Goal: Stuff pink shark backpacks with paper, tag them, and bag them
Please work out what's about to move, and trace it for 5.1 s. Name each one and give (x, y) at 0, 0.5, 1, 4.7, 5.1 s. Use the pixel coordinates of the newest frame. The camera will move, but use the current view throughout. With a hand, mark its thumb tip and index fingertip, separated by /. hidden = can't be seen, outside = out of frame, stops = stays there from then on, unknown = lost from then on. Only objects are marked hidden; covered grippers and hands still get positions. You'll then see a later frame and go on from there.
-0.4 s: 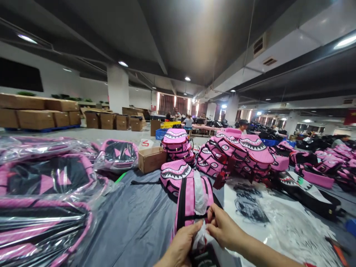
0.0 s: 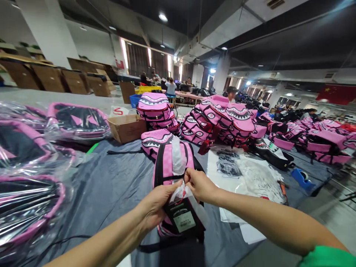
dark hang tag with barcode label: (182, 217) (182, 214) (178, 215) (217, 224) (217, 224)

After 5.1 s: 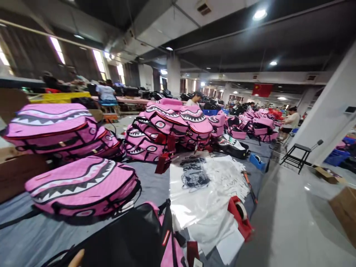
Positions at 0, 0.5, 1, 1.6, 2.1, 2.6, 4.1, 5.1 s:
pink shark backpack: hidden outside outside outside (107, 247) (100, 248) (104, 227) outside

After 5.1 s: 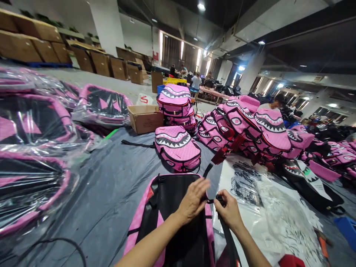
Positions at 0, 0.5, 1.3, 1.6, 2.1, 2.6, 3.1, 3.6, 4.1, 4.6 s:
pink shark backpack: (174, 222) (176, 218) (173, 211) (174, 221) (175, 223) (172, 223) (172, 218) (169, 236) (171, 230) (173, 230)
left hand: (205, 196)/(209, 184) (196, 230)/(199, 225) (163, 170)/(163, 176) (166, 191)/(169, 182) (171, 195)/(172, 191) (183, 211)/(179, 192) (177, 204)/(182, 191) (179, 204)/(179, 193) outside (165, 260)/(175, 240)
right hand: (213, 197)/(216, 198) (190, 184)/(192, 178) (187, 187)/(188, 176) (190, 194)/(191, 183) (187, 195)/(188, 189) (185, 186)/(188, 183) (192, 182)/(192, 175) (171, 250)/(172, 229) (180, 236)/(176, 224) outside

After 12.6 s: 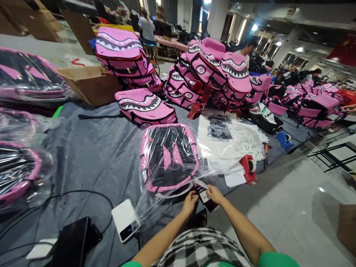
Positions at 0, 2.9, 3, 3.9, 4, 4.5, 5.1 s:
clear plastic bag: (169, 167) (179, 166) (177, 166) (177, 176) (177, 176) (180, 176) (177, 175)
left hand: (201, 194)/(199, 192) (187, 208)/(194, 198) (157, 211)/(158, 203) unknown
right hand: (206, 191)/(203, 190) (218, 183)/(219, 185) (219, 184)/(221, 185) (234, 202)/(234, 203) (230, 195)/(230, 198) (219, 184)/(222, 189) (225, 194)/(224, 188)

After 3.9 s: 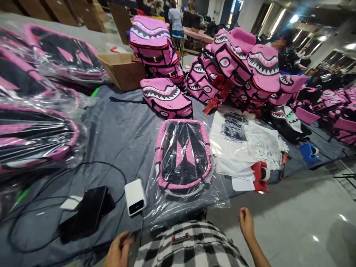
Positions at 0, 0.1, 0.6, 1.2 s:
right hand: (238, 208)/(238, 209) (235, 200)/(234, 202) (224, 185)/(227, 190) (230, 197)/(229, 191)

